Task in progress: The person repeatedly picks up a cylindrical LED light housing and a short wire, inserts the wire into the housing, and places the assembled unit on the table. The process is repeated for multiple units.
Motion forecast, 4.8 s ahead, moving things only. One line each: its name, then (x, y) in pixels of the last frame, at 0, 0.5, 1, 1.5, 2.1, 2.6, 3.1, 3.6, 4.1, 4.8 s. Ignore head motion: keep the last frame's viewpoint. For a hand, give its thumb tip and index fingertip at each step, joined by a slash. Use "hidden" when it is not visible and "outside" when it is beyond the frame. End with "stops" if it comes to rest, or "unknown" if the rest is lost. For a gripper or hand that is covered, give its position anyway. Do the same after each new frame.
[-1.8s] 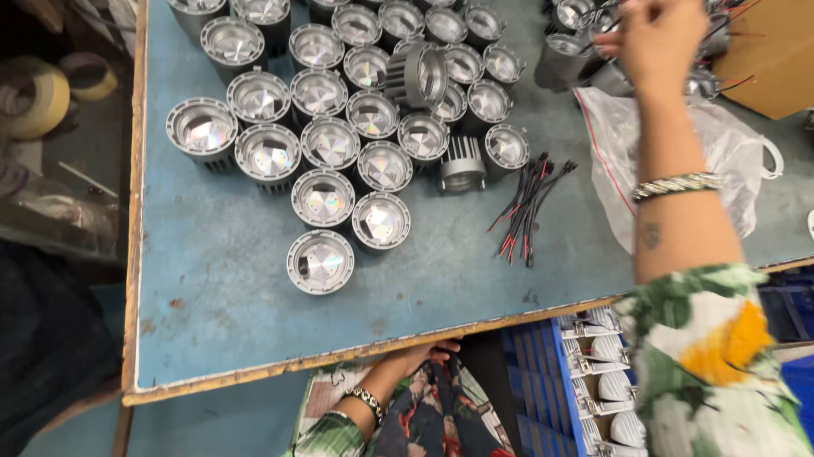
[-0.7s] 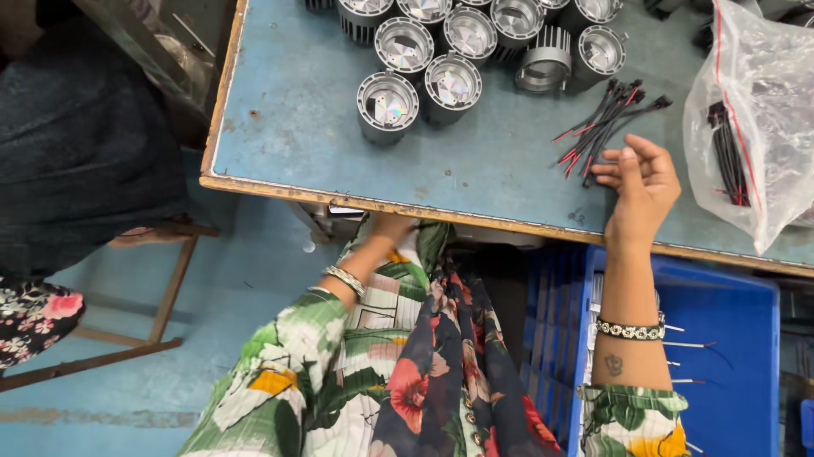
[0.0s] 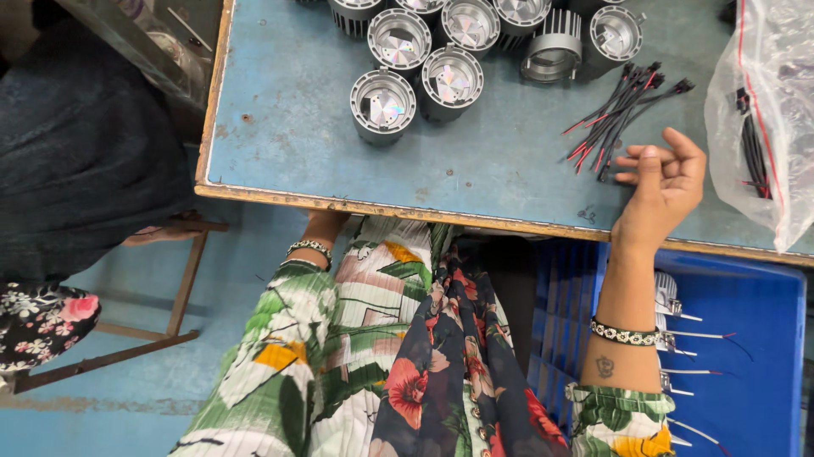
grey finned cylindrical LED housing: (383, 105) (383, 105) (383, 105) (363, 119) (367, 114) (370, 115) (365, 115) (377, 109) (384, 96) (387, 97)
short black wire with red tip: hidden hidden hidden hidden hidden (650, 132) (662, 149) (671, 119) (521, 194) (463, 184)
left hand: (354, 198)/(347, 190) (363, 244)/(355, 226) (424, 127)/(366, 49) (384, 116)/(348, 70) (379, 107)/(355, 69) (387, 111)/(360, 71) (388, 112)/(361, 73) (388, 102)/(369, 68) (330, 82)/(391, 68) (332, 82)/(396, 68)
right hand: (649, 148)/(667, 133) (647, 146)/(647, 142) (652, 150)/(652, 146) (652, 152)/(655, 143) (612, 144)/(626, 136) (676, 180)/(679, 170) (707, 194)/(706, 183) (717, 156)/(716, 158) (572, 238)/(578, 231) (504, 219)/(512, 211)

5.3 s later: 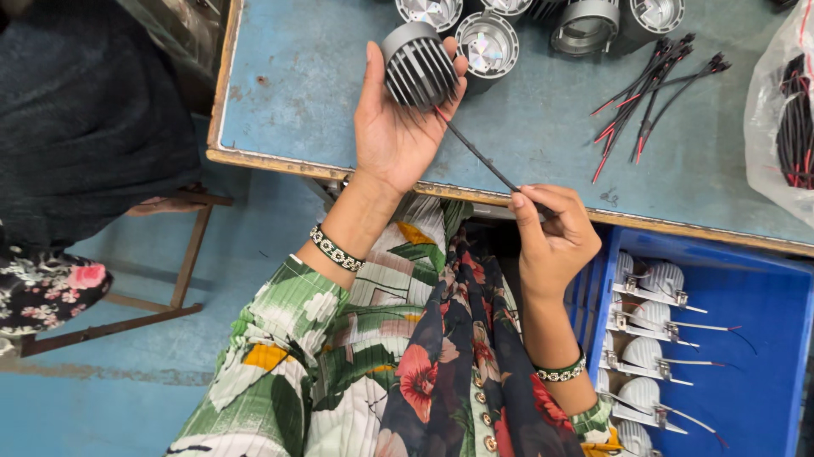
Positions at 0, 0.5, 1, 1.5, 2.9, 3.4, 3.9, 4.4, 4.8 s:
grey finned cylindrical LED housing: (418, 66) (418, 69) (423, 70) (426, 73) (502, 135) (516, 157) (520, 137) (684, 36) (728, 31)
short black wire with red tip: (483, 160) (469, 152) (470, 158) (475, 158) (479, 115) (514, 153) (578, 107) (768, 1) outside
left hand: (366, 50)/(433, 40) (371, 50)/(440, 38) (379, 49)/(444, 39) (382, 51)/(449, 39) (515, 166)/(503, 121) (513, 193)/(515, 140) (453, 161)/(429, 96) (369, 190)/(367, 181) (383, 179)/(379, 168)
right hand: (517, 199)/(527, 192) (496, 192)/(502, 187) (494, 202)/(499, 182) (496, 197)/(516, 174) (512, 158)/(546, 126) (518, 163)/(530, 143) (606, 91)/(615, 100) outside outside

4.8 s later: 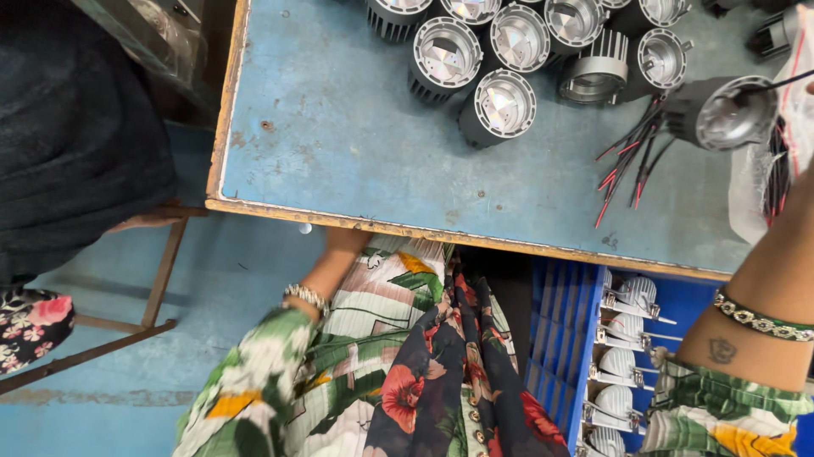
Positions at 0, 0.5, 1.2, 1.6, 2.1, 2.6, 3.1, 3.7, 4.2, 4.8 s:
grey finned cylindrical LED housing: (721, 113) (721, 67) (756, 53) stops
grey finned cylindrical LED housing: (499, 108) (499, 108) (499, 108) (499, 108) (499, 108) (499, 108) (499, 108) (512, 150) (517, 159) (511, 160)
short black wire with red tip: (786, 81) (792, 46) hidden hidden hidden hidden hidden hidden (625, 196) (675, 176)
left hand: (377, 210)/(373, 198) (465, 249)/(483, 258) (471, 239)/(489, 248) (467, 249)/(480, 246) (473, 267)/(480, 262) (489, 318)/(503, 297) (481, 175)/(472, 126) (507, 198)/(504, 132) (511, 215)/(516, 121) (504, 211)/(509, 134)
right hand: (805, 76)/(792, 81) outside outside (703, 128)/(713, 113) (636, 196)/(644, 188) (612, 213)/(631, 203) (633, 215)/(625, 204) (628, 221)/(612, 210) (665, 203)/(654, 185) (729, 197)/(734, 194)

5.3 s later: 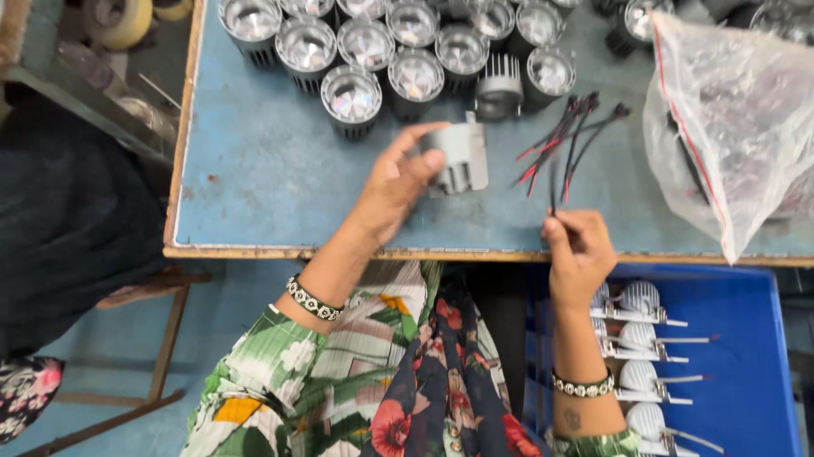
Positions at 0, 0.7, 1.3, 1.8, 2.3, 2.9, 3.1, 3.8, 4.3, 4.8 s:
grey finned cylindrical LED housing: (455, 157) (457, 148) (460, 149) (477, 161) (490, 177) (453, 172) (438, 167) (490, 207) (493, 185) (490, 183)
short black wire with red tip: (553, 185) (504, 217) (502, 220) (505, 223) (509, 226) (484, 204) (455, 212) hidden hidden (471, 184)
left hand: (438, 158)/(450, 130) (437, 151)/(446, 143) (442, 153)/(450, 140) (462, 172)/(461, 145) (486, 206)/(472, 181) (447, 165)/(464, 163) (455, 158)/(462, 149) (542, 175)/(546, 173) (543, 166)/(549, 152) (521, 188)/(520, 142)
right hand: (552, 219)/(558, 215) (530, 252)/(536, 249) (532, 253)/(535, 252) (531, 251)/(533, 248) (517, 238)/(522, 234) (511, 203)/(527, 186) (521, 200)/(532, 188) (525, 197)/(528, 191) (518, 202)/(528, 187) (518, 200)/(529, 187)

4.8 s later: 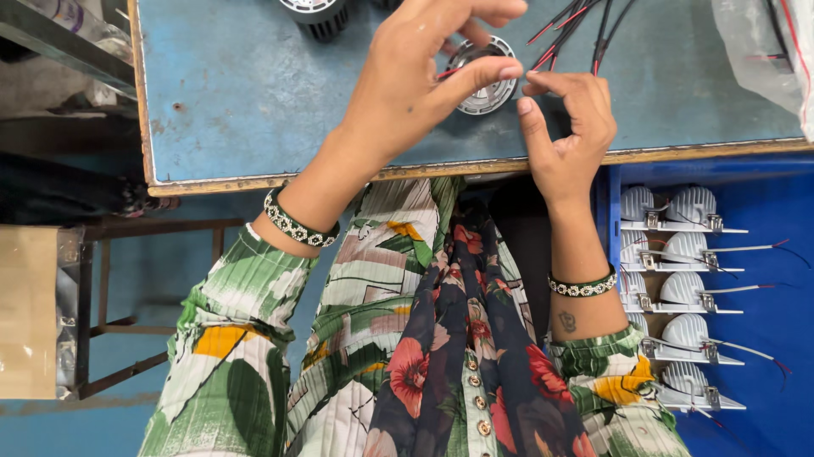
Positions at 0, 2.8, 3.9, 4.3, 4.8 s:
grey finned cylindrical LED housing: (481, 76) outside hidden hidden hidden
left hand: (513, 72)/(506, 3) (431, 160)/(432, 141) (333, 52)/outside (320, 40)/outside (367, 201)/(363, 194)
right hand: (519, 97)/(532, 78) outside (531, 106)/(543, 69) (540, 101)/(552, 64) (540, 105)/(561, 63)

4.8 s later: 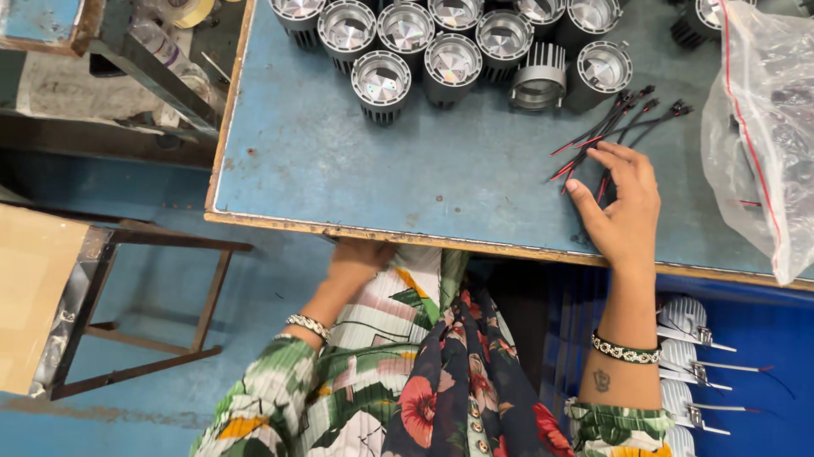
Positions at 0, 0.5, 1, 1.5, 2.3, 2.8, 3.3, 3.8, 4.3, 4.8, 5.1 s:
grey finned cylindrical LED housing: (504, 42) (504, 42) (504, 42) (504, 42) (500, 30) (524, 79) (498, 102) (443, 166) (431, 140) (443, 143) (442, 153)
grey finned cylindrical LED housing: (539, 77) (539, 77) (539, 77) (539, 77) (539, 77) (539, 77) (539, 77) (539, 77) (513, 90) (558, 163) (555, 165)
left hand: (391, 243)/(387, 236) (374, 198)/(370, 185) (359, 249)/(355, 244) (467, 304)/(476, 273) (536, 69)/(577, 69) (530, 128)/(521, 37) (493, 138)/(484, 77) (420, 152)/(447, 150) (401, 124)/(436, 135) (430, 150)/(442, 109) (408, 125)/(451, 122)
right hand: (569, 184)/(592, 153) (570, 176)/(592, 147) (589, 167)/(603, 148) (644, 164)/(647, 154) (661, 154)/(674, 139) (644, 159)/(655, 146) (636, 164)/(640, 154) (590, 148)/(602, 133) (489, 111)/(514, 57) (619, 160)/(572, 116) (594, 172)/(569, 123)

